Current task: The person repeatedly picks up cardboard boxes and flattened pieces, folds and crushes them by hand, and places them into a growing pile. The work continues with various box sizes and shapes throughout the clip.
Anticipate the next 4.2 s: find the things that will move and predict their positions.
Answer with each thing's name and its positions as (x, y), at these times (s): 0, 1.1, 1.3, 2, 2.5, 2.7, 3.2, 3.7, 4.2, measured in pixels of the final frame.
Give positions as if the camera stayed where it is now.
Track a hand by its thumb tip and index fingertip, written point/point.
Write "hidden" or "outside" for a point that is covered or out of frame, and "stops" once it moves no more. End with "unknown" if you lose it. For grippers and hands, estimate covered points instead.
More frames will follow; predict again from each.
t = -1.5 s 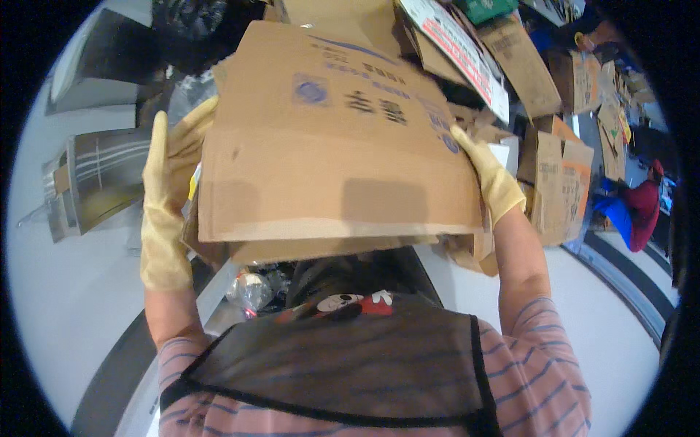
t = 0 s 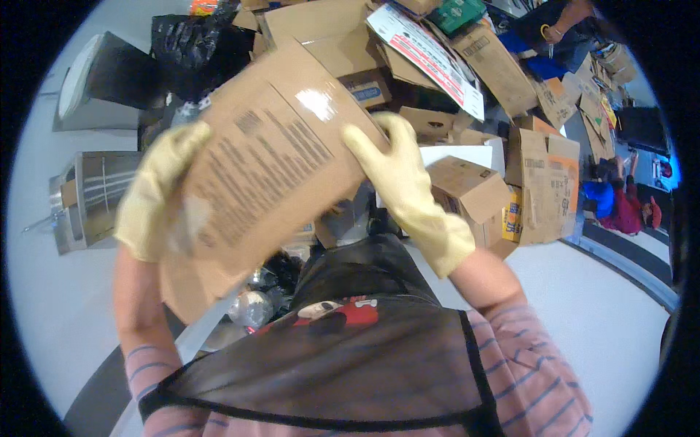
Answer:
large brown cardboard box with blue logo and black Chinese print: (262, 175) (293, 193) (299, 184) (317, 184) (303, 201) (291, 222) (287, 244) (276, 244) (293, 217)
left hand: (217, 124)/(215, 131) (335, 115)/(323, 100) (332, 112)/(323, 97) (337, 105)/(338, 95) (284, 154)/(305, 133) (268, 165)/(288, 143) (305, 173)/(317, 160) (311, 174)/(328, 161) (280, 180)/(301, 166)
right hand: (345, 129)/(368, 119) (355, 150)/(364, 146) (356, 143)/(361, 129) (357, 138)/(356, 138) (340, 121)/(333, 125) (324, 181)/(298, 154) (339, 219)/(338, 216) (346, 227)/(354, 230) (347, 175)/(353, 189)

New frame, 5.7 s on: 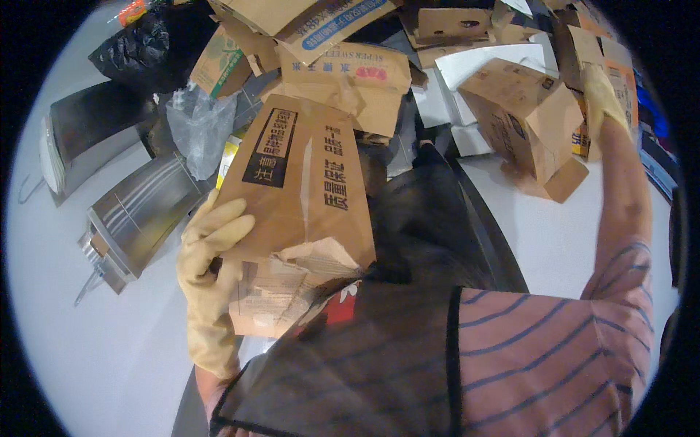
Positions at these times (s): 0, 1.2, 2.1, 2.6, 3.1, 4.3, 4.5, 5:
large brown cardboard box with blue logo and black Chinese print: (301, 202) (287, 178) (390, 154) (318, 63) (268, 138) (346, 83) (369, 82) (322, 50)
left hand: (242, 251)/(251, 221) (76, 227)/(71, 230) (301, 291)/(271, 284) (318, 207)/(307, 195) (247, 252)/(203, 168) (309, 199)/(259, 145) (336, 216)/(294, 149) (327, 182)/(275, 122)
right hand: (532, 69)/(543, 63) (204, 344)/(220, 317) (584, 61)/(541, 16) (303, 56)/outside (261, 145)/(268, 44) (324, 234)/(303, 223) (363, 236)/(353, 222) (362, 203)/(362, 187)

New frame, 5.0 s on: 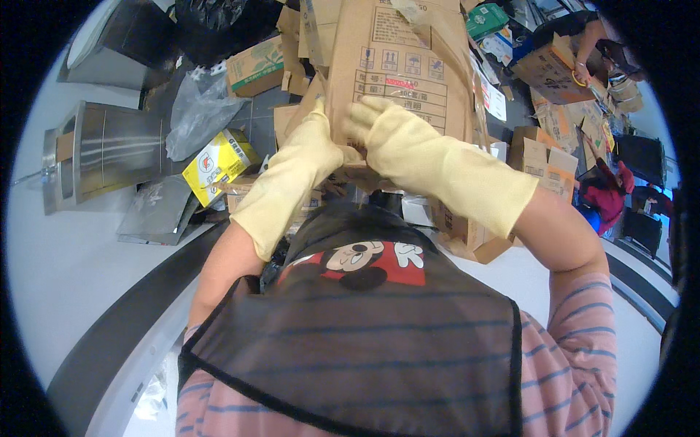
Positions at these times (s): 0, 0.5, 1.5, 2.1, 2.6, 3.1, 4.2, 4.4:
large brown cardboard box with blue logo and black Chinese print: (399, 76) (452, 101) (387, 89) (314, 71) (301, 137) (302, 145) (276, 102) (379, 32)
left hand: (352, 152)/(334, 103) (353, 181)/(335, 139) (370, 79)/(336, 72) (217, 40)/(205, 46) (259, 227)/(248, 211) (216, 188)/(208, 178) unknown
right hand: (377, 168)/(377, 161) (403, 214)/(405, 203) (410, 68)/(429, 79) (479, 188)/(488, 176) (373, 173)/(375, 168) (424, 157)/(416, 146) (454, 202)/(433, 159) (509, 157)/(500, 138)

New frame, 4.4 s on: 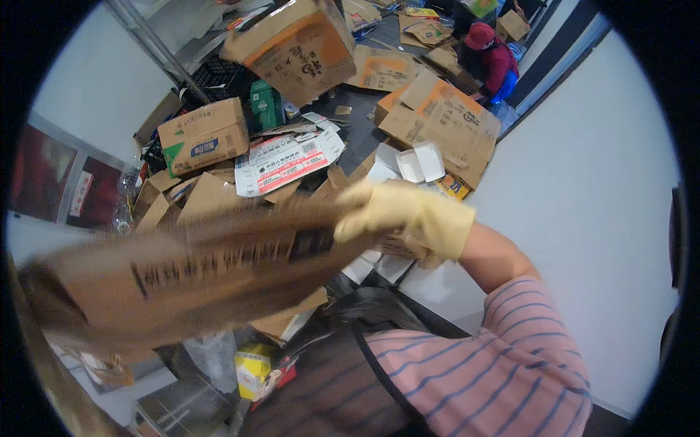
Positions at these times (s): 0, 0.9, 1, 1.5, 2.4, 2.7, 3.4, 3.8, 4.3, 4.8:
large brown cardboard box with blue logo and black Chinese print: (197, 273) (453, 75) (390, 101) (390, 101) (390, 101) (390, 101) (390, 101) hidden hidden hidden
medium brown cardboard box with dark logo and fine print: (416, 243) (416, 243) (416, 243) (367, 215) (159, 325) (210, 341) (232, 380) (220, 404) (225, 404) (238, 391)
left hand: (55, 300)/(40, 265) (239, 268)/(232, 257) (253, 298)/(243, 291) (307, 388)/(307, 387) (164, 333)/(167, 316) (214, 336)/(225, 337) (272, 362)/(270, 358) (269, 363)/(270, 364) (280, 362)/(283, 365) (282, 360)/(285, 364)
right hand: (339, 241)/(327, 227) (441, 154)/(441, 157) (404, 186)/(401, 191) (410, 219)/(419, 218) (302, 286)/(306, 280) (324, 312)/(325, 309) (256, 334)/(251, 319) (263, 329)/(253, 316) (264, 332)/(248, 325) (278, 353)/(280, 352)

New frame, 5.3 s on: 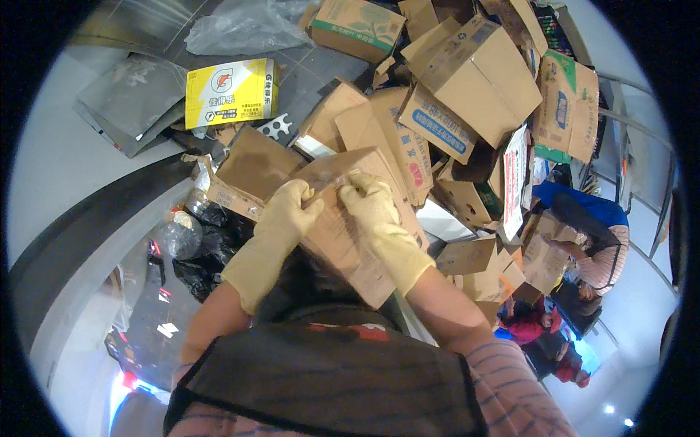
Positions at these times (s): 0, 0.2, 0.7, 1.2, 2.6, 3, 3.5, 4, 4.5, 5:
medium brown cardboard box with dark logo and fine print: (350, 224) (352, 216) (356, 230) (356, 233) (414, 261) (435, 269) (492, 253) (514, 287) (534, 300) (495, 289)
left hand: (323, 198)/(304, 196) (331, 203)/(316, 198) (329, 211)/(315, 205) (343, 250)/(343, 225) (423, 305)/(413, 295) (134, 135)/(143, 123) (211, 160)/(186, 96) (525, 217)/(535, 209) (569, 262)/(583, 268) (440, 322)/(446, 310)
right hand: (342, 189)/(346, 179) (345, 184)/(347, 181) (363, 174)/(363, 196) (355, 207)/(349, 224) (441, 256)/(443, 268) (491, 278)/(481, 281) (514, 276)/(505, 282) (540, 319)/(531, 302) (454, 355)/(457, 347) (458, 352)/(465, 316)

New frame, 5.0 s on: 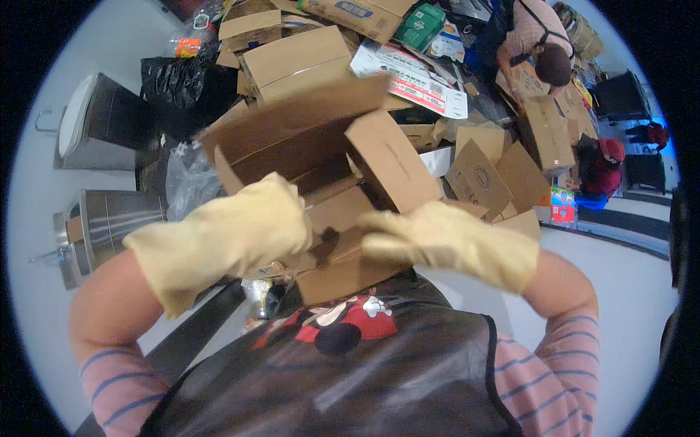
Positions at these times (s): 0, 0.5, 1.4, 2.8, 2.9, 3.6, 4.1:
medium brown cardboard box with dark logo and fine print: (323, 186) (321, 186) (336, 131) hidden hidden hidden hidden
brown cardboard box with blue oval stamp and recycling symbol: (494, 184) (494, 184) (494, 184) (485, 163) (483, 159) (343, 147) (281, 171)
left hand: (277, 249)/(276, 239) (281, 276)/(275, 270) (186, 149)/(179, 125) (357, 214)/(350, 184) (362, 193)/(346, 159) (261, 110)/(251, 114) (221, 183)/(218, 193)
right hand: (374, 257)/(371, 223) (402, 144)/(390, 128) (478, 186)/(451, 143) (540, 171)/(535, 165) (547, 167)/(541, 159) (428, 157)/(422, 154) (341, 145)/(351, 136)

